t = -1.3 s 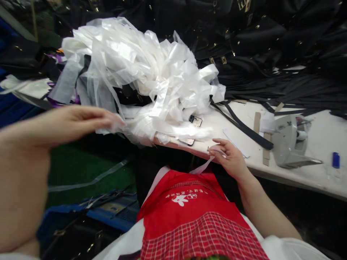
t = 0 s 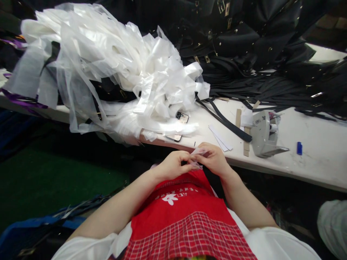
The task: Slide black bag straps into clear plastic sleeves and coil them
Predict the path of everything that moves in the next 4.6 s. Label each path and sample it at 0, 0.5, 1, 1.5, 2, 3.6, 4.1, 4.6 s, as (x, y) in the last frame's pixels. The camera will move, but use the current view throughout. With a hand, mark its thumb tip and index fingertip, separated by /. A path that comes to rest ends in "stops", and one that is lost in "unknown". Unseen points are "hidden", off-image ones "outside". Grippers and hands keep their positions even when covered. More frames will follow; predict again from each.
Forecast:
black bag strap: (229, 125) (229, 125) (229, 125) (215, 113) (229, 106) hidden hidden hidden
clear plastic sleeve: (195, 157) (188, 158) (187, 153) (181, 147) (184, 147) (163, 133) (164, 136) (178, 148)
left hand: (197, 167)/(196, 170) (189, 167)/(189, 170) (190, 163)/(187, 167) (186, 154)/(183, 160) (188, 156)/(187, 159) (177, 108)/(175, 110) (178, 123)/(176, 127) (184, 147)/(182, 150)
right hand: (192, 156)/(193, 157) (188, 161)/(190, 146) (189, 152)/(189, 151) (228, 126)/(228, 120) (232, 113)/(240, 119) unknown

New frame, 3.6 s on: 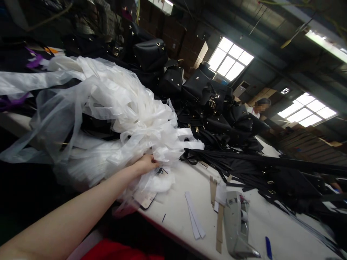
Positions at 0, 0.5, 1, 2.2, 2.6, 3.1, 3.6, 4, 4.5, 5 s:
black bag strap: hidden hidden hidden (182, 202) (184, 207) (179, 206) (178, 197) (171, 190) (178, 182) (195, 171)
clear plastic sleeve: (133, 191) (131, 208) (142, 242) outside outside outside outside outside outside (142, 251)
left hand: (161, 165)/(158, 165) (155, 192)/(151, 196) (151, 243)/(146, 245) outside outside outside outside outside outside outside

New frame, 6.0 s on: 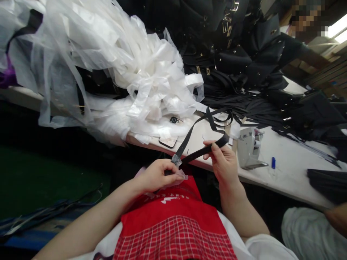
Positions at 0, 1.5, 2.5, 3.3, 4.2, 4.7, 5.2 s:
black bag strap: (217, 130) (211, 133) (219, 133) (215, 131) (223, 128) (218, 128) (212, 136)
clear plastic sleeve: (177, 165) (187, 173) (176, 158) (181, 149) (187, 149) (187, 145) (177, 159)
left hand: (183, 178)/(180, 181) (190, 188)/(192, 190) (182, 169)/(183, 172) (188, 160)/(186, 167) (194, 159)/(193, 168) (199, 152)/(201, 157) unknown
right hand: (214, 144)/(206, 144) (179, 162)/(177, 164) (202, 161)/(200, 156) (201, 157)/(194, 153) (215, 151)/(207, 147) (202, 151)/(196, 149) (198, 164)/(192, 165)

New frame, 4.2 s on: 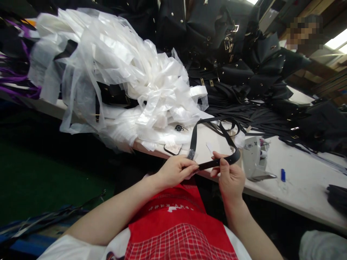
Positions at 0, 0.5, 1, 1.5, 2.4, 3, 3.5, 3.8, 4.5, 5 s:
black bag strap: (227, 137) (221, 137) (216, 145) (223, 150) (210, 143) (211, 140) (207, 142) (206, 143) (200, 146) (205, 152)
clear plastic sleeve: (191, 157) (192, 153) (181, 167) (174, 176) (181, 170) (183, 164) (184, 160) (185, 160) (181, 169) (183, 170)
white paper strips: (210, 149) (210, 149) (210, 149) (210, 149) (210, 149) (236, 159) (231, 159) stops
left hand: (199, 168)/(197, 177) (203, 160)/(205, 166) unknown
right hand: (218, 160)/(211, 155) (207, 159)/(200, 158) (202, 172)/(196, 174) (213, 169)/(207, 168) (205, 169)/(201, 161) (216, 156)/(215, 149) (187, 165)/(188, 167) (189, 166)/(190, 168) (188, 161)/(181, 161) (212, 134)/(206, 145)

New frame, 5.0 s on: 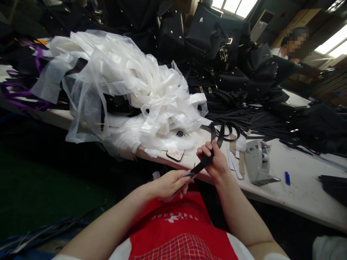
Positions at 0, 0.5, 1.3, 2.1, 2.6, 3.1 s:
black bag strap: (208, 157) (222, 147) (212, 160) (218, 146) (233, 189) (233, 164)
clear plastic sleeve: (188, 176) (195, 172) (194, 173) (194, 181) (203, 195) (211, 183)
left hand: (193, 178)/(193, 186) (198, 172)/(197, 182) (197, 175)/(195, 186) (199, 179)/(199, 192) (203, 199)/(199, 203) (214, 186)/(214, 194)
right hand: (214, 139)/(209, 150) (229, 125)/(224, 131) (222, 133)/(219, 140) (207, 149)/(203, 159) (319, 144)/(298, 163) (286, 131)/(267, 152)

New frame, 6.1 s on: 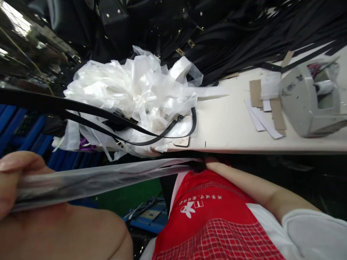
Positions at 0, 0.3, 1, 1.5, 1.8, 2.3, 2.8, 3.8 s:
black bag strap: (81, 110) (162, 122) (174, 146) (145, 142) hidden hidden hidden hidden
clear plastic sleeve: (103, 181) (152, 173) (176, 181) (170, 173) (152, 193) (133, 190) (136, 211) hidden
right hand: (198, 165)/(199, 161) (198, 203)/(171, 164) (135, 33)/(134, 42) unknown

